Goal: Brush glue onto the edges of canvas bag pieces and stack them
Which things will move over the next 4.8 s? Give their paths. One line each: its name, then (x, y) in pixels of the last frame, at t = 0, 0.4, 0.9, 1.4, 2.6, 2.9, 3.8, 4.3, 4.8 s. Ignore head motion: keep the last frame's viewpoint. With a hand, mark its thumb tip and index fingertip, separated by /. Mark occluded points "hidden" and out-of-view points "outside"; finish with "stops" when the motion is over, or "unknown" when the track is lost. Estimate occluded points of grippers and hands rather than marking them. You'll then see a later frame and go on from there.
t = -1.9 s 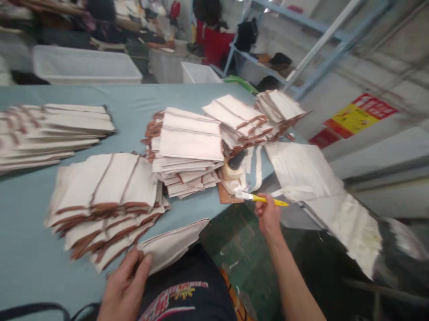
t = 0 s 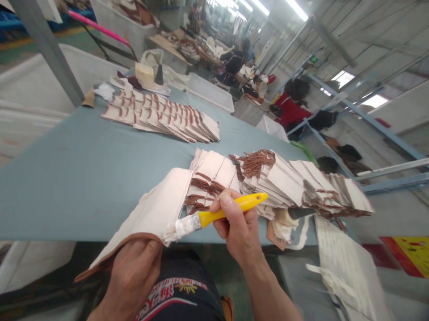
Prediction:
yellow-handled glue brush: (213, 215) (221, 208) (232, 206) (232, 196) (232, 196) (245, 202) (244, 211) (219, 194) (236, 171)
brown-trimmed canvas bag piece: (147, 218) (162, 215) (172, 216) (172, 220) (189, 231) (194, 232) (193, 237) (188, 237) (193, 216)
left hand: (153, 245)/(164, 252) (165, 242)/(176, 249) (175, 241)/(184, 250) (184, 236)/(191, 241) (171, 219)/(176, 218) (189, 232)/(178, 218) (187, 239)/(174, 218) (186, 243)/(171, 219) (165, 236)/(160, 218)
right hand: (220, 192)/(213, 216) (224, 189)/(220, 211) (233, 187)/(228, 208) (228, 181)/(226, 198) (243, 186)/(222, 200) (251, 207)/(227, 208) (243, 209)/(232, 219) (233, 185)/(213, 192) (235, 169)/(222, 168)

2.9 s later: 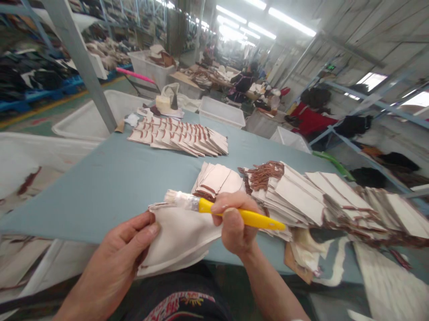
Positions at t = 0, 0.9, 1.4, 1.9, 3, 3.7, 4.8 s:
yellow-handled glue brush: (216, 209) (216, 217) (194, 200) (212, 181) (210, 236) (225, 224) (188, 215)
brown-trimmed canvas bag piece: (178, 237) (176, 242) (171, 240) (181, 223) (177, 234) (179, 245) (161, 241)
left hand: (170, 235)/(167, 223) (167, 241)/(163, 223) (165, 244)/(160, 223) (151, 237)/(154, 223) (173, 252)/(170, 257) (173, 229)/(168, 216) (163, 227)/(161, 210)
right hand: (217, 212)/(202, 214) (212, 215)/(206, 225) (205, 192)/(192, 199) (208, 178)/(203, 178) (217, 224)/(205, 238) (250, 204)/(229, 223) (177, 228)/(172, 225)

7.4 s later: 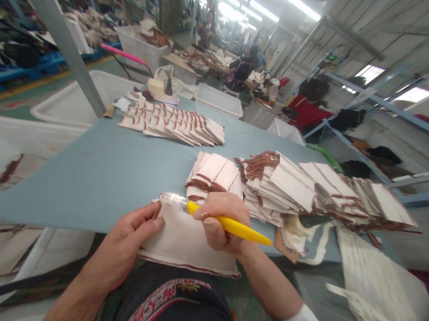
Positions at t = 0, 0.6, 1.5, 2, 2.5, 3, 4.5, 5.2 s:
yellow-handled glue brush: (206, 215) (207, 176) (203, 213) (206, 224) (217, 208) hidden (215, 224) (208, 162)
brown-trimmed canvas bag piece: (182, 239) (182, 217) (150, 215) (157, 215) (166, 210) (175, 230) (155, 215) (177, 210)
left hand: (174, 221)/(176, 211) (162, 211)/(173, 206) (149, 230)/(152, 248) (150, 230)/(158, 241) (159, 213)/(157, 227) (159, 219)/(166, 217) (143, 232)/(154, 235) (147, 224)/(157, 218)
right hand: (200, 214)/(190, 220) (206, 175)/(197, 175) (209, 191)/(195, 208) (209, 213)/(197, 226) (227, 195)/(213, 210) unknown

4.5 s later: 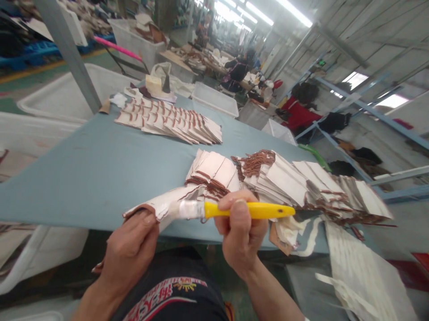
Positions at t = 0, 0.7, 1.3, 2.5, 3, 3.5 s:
yellow-handled glue brush: (225, 210) (214, 156) (211, 186) (240, 200) (198, 207) (210, 185)
brown-trimmed canvas bag piece: (161, 208) (182, 203) (175, 210) (160, 213) (152, 212) (146, 211)
left hand: (151, 223)/(161, 226) (154, 216)/(162, 212) (167, 200)/(171, 199) (153, 226)/(153, 243) unknown
right hand: (224, 198)/(210, 206) (218, 148)/(207, 153) (211, 196)/(199, 185) (260, 199)/(234, 199) (204, 180)/(196, 203) (210, 166)/(206, 187)

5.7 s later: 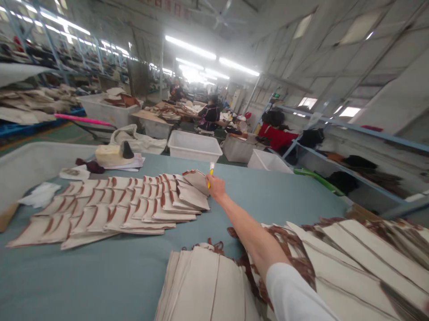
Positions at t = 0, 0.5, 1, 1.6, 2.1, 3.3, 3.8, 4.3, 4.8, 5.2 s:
yellow-handled glue brush: (210, 177) (206, 205) (217, 306) outside outside hidden hidden hidden hidden hidden
brown-trimmed canvas bag piece: (196, 181) (199, 191) (201, 195) stops
brown-trimmed canvas bag piece: (218, 290) (218, 290) (218, 290) (224, 303) outside hidden hidden hidden hidden hidden
right hand: (203, 184)/(206, 180) (199, 210)/(202, 206) outside/(201, 309) outside outside unknown

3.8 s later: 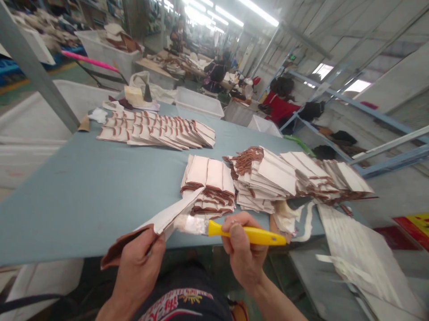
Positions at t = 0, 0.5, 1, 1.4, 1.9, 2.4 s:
yellow-handled glue brush: (227, 231) (238, 239) (251, 221) (258, 215) (243, 240) (234, 208)
brown-trimmed canvas bag piece: (158, 226) (184, 222) (198, 221) (196, 225) (192, 225) (203, 239)
left hand: (163, 234)/(160, 252) (181, 243)/(184, 256) (196, 240)/(201, 250) (200, 245)/(204, 255) (193, 248)/(197, 256) (191, 228)/(185, 225)
right hand: (235, 223)/(225, 232) (234, 234)/(230, 250) (250, 207)/(246, 225) (244, 203)/(246, 220) (235, 224)/(234, 243) (244, 192)/(231, 208)

